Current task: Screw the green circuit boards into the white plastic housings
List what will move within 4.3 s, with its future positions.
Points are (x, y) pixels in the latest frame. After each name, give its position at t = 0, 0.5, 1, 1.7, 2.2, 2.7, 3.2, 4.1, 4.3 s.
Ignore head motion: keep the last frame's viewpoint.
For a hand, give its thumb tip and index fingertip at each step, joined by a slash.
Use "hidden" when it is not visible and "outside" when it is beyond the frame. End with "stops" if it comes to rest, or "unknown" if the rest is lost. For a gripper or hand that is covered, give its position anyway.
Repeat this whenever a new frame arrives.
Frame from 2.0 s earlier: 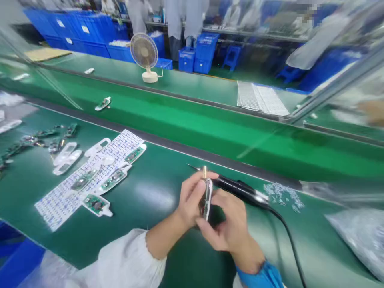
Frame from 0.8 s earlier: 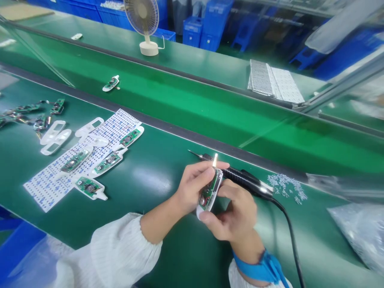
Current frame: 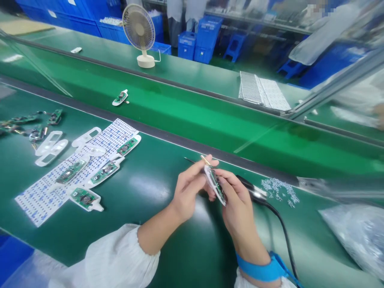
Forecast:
white housing with green circuit board and brass probe: (215, 185) (218, 187) (216, 186) (208, 185) (207, 184) (209, 184) (200, 176) (207, 181) (206, 179)
left hand: (207, 174)/(215, 158) (217, 183)/(218, 159) (210, 178)/(216, 160) (205, 169)/(212, 162) (204, 167)/(210, 163) (211, 170)/(215, 166) (204, 166)/(193, 160) (214, 172)/(206, 163) (213, 170)/(206, 161)
right hand: (220, 176)/(212, 173) (220, 179)/(214, 174) (221, 177)/(215, 172) (212, 186)/(222, 176) (208, 185)/(216, 174) (218, 179)/(216, 168) (207, 178)/(200, 186) (211, 178)/(209, 193) (213, 177)/(206, 190)

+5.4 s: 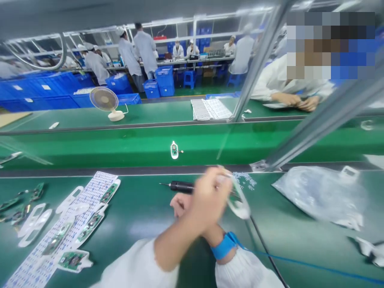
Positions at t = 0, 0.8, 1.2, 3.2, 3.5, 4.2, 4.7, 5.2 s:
white housing with green circuit board and brass probe: (236, 198) (295, 226) (295, 226) hidden (317, 234) stops
black corded electric screwdriver: (191, 188) (189, 184) (215, 171) (298, 175) (314, 181) (285, 168) (266, 160) (229, 160)
white housing with green circuit board and small wired part: (174, 150) (174, 150) (174, 150) (174, 150) (174, 150) (172, 186) (202, 193) (211, 194)
left hand: (225, 180)/(227, 176) (171, 186)/(175, 176) (193, 166)/(196, 159) unknown

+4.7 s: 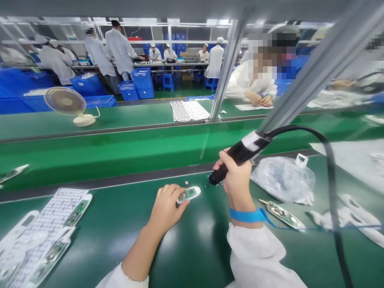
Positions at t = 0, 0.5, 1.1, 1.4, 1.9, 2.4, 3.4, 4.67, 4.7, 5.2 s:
black corded electric screwdriver: (239, 155) (211, 158) (210, 158) (210, 158) (211, 158) (211, 158) (206, 159) (224, 156) stops
right hand: (220, 151)/(225, 153) (190, 160)/(196, 160) (188, 162)/(195, 161) (188, 161)/(195, 161) (189, 162)/(196, 162) (189, 161)/(196, 161) (185, 164)/(192, 166) (201, 157)/(209, 155) (201, 157)/(209, 155) (199, 159)/(205, 155)

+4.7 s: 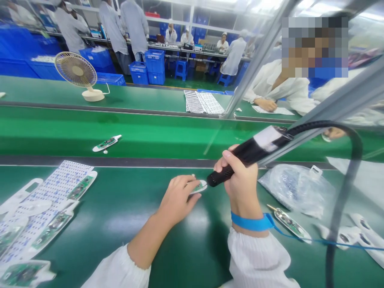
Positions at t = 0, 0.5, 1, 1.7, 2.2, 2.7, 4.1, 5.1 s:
black corded electric screwdriver: (250, 154) (251, 154) (248, 154) (232, 154) (226, 152) (267, 153) (269, 158) (239, 160)
white housing with green circuit board and small wired part: (196, 187) (195, 187) (194, 187) (196, 187) (196, 187) (197, 184) (185, 174) (191, 193)
left hand: (198, 192)/(201, 183) (198, 188)/(199, 189) (199, 192)/(196, 180) (195, 192)/(195, 186) (195, 192)/(195, 186) (192, 187)/(192, 181) (186, 164)/(175, 152) (199, 189)/(198, 191)
right hand: (223, 151)/(230, 150) (222, 152)/(229, 150) (217, 154)/(224, 152) (205, 155)/(211, 157) (200, 156)/(208, 161) (254, 146)/(246, 145) (252, 148)/(250, 151) (209, 161)/(211, 160)

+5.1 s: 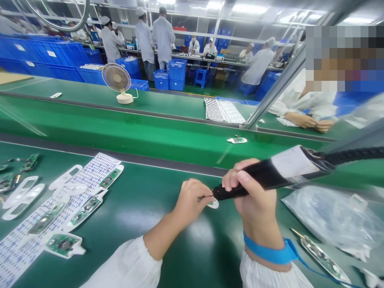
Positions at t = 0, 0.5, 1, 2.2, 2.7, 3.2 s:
black corded electric screwdriver: (270, 174) (254, 169) (246, 168) (254, 169) (344, 186) (312, 180)
white housing with green circuit board and small wired part: (208, 200) (206, 198) (206, 197) (209, 196) (206, 135) (216, 135)
left hand: (215, 198)/(214, 199) (210, 205)/(207, 194) (211, 205)/(207, 196) (207, 201)/(205, 195) (206, 137)/(201, 136) (206, 175)/(201, 177)
right hand: (236, 171)/(238, 170) (223, 167)/(227, 173) (218, 167)/(223, 177) (242, 166)/(233, 167) (342, 172)/(315, 173) (310, 166)/(293, 170)

